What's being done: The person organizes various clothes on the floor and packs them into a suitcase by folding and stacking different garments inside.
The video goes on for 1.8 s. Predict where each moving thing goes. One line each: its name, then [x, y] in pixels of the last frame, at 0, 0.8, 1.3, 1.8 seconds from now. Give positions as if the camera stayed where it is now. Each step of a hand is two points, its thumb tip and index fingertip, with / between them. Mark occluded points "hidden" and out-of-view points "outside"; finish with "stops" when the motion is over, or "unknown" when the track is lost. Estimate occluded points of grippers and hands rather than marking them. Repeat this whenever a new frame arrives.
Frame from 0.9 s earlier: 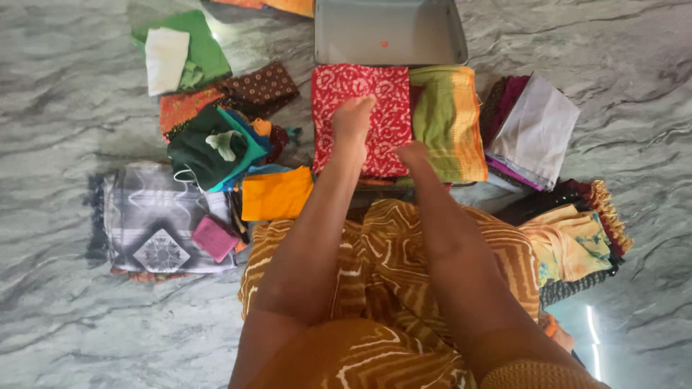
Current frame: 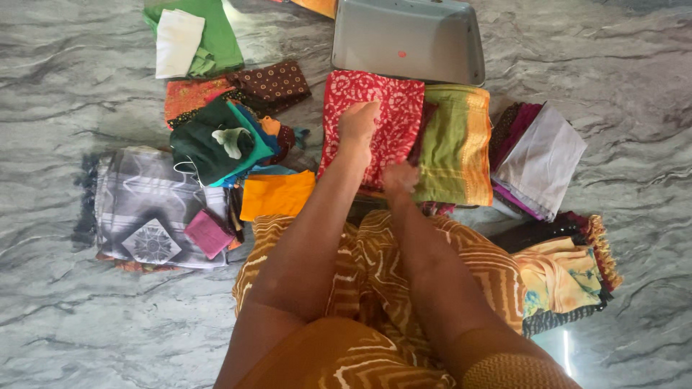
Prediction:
right hand: [391, 163]/[405, 160] [379, 164]/[400, 154] [384, 157]/[396, 146] [379, 158]/[389, 160]

